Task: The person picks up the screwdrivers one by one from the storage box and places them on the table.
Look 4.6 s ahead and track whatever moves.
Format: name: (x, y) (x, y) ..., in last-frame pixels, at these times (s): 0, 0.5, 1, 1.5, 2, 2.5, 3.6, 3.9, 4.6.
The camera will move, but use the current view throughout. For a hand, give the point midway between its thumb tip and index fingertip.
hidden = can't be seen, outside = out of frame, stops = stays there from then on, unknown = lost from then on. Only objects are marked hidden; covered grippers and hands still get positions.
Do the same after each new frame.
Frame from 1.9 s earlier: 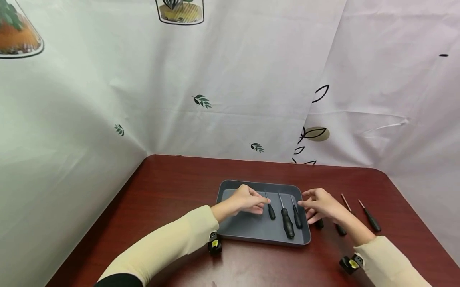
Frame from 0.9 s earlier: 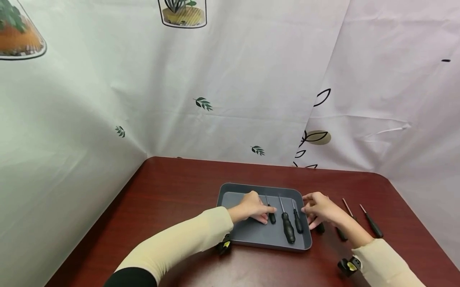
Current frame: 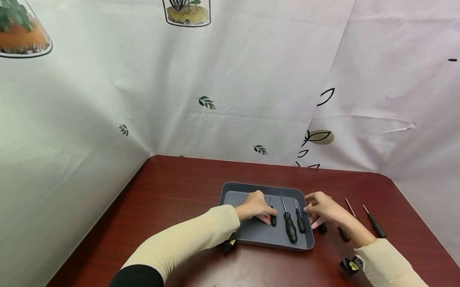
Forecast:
small black screwdriver: (272, 214) (273, 213) (273, 214) (273, 216) (272, 212) (266, 206) (237, 196) (229, 196) (219, 197)
left hand: (270, 216) (270, 218) (270, 219) (270, 221) (270, 218) (263, 212) (233, 202) (224, 202) (214, 201)

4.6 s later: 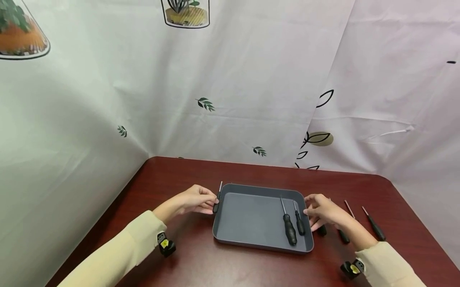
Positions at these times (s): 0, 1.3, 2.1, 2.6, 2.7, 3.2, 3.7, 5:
small black screwdriver: (218, 199) (209, 210) stops
left hand: (213, 203) (204, 214) (205, 217) (205, 217) (205, 217) (203, 216) (204, 211) (266, 216)

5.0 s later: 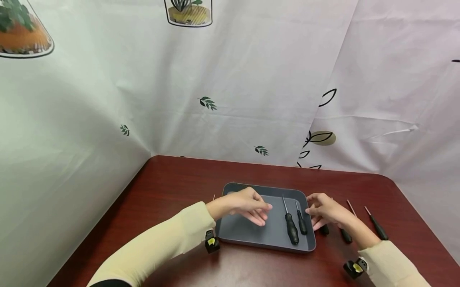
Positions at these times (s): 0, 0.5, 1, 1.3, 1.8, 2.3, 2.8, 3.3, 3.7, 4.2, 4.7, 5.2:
large black screwdriver: (290, 221) (290, 221) (290, 221) (290, 221) (291, 221) (291, 222) (290, 221) (287, 223) (288, 223) (287, 215) (279, 210) (267, 205)
left hand: (268, 215) (279, 218) (284, 226) (288, 227) (289, 227) (291, 228) (291, 228) (286, 229) (287, 229) (287, 221) (279, 216) (266, 210)

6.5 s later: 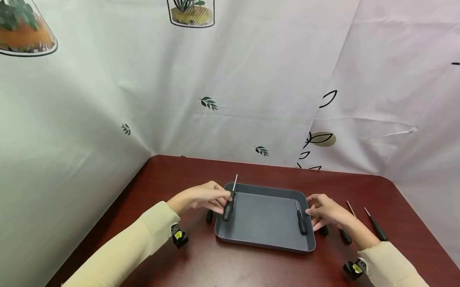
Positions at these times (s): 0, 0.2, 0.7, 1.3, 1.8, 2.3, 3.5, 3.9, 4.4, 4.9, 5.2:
large black screwdriver: (231, 199) (227, 198) (219, 199) (211, 196) (203, 197) (203, 200) (200, 205) stops
left hand: (227, 202) (224, 200) (215, 200) (205, 197) (199, 198) (198, 202) (195, 209) stops

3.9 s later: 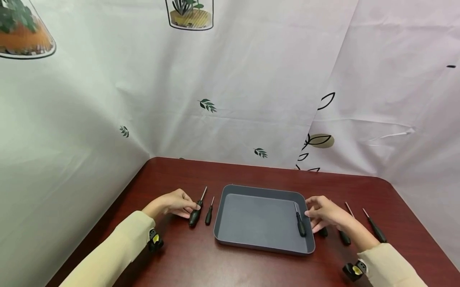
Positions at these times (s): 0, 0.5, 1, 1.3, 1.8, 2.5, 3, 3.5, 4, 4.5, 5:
left hand: (192, 212) (192, 214) (191, 213) (192, 212) (192, 212) (193, 212) (192, 210) (193, 203) (209, 204) (230, 209) (242, 212)

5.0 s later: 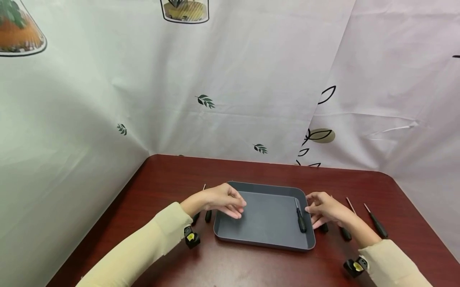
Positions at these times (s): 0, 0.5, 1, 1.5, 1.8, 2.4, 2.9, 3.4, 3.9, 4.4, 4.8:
left hand: (242, 209) (260, 212) (277, 214) (287, 214) (292, 216) (298, 224) (300, 223) (301, 224) stops

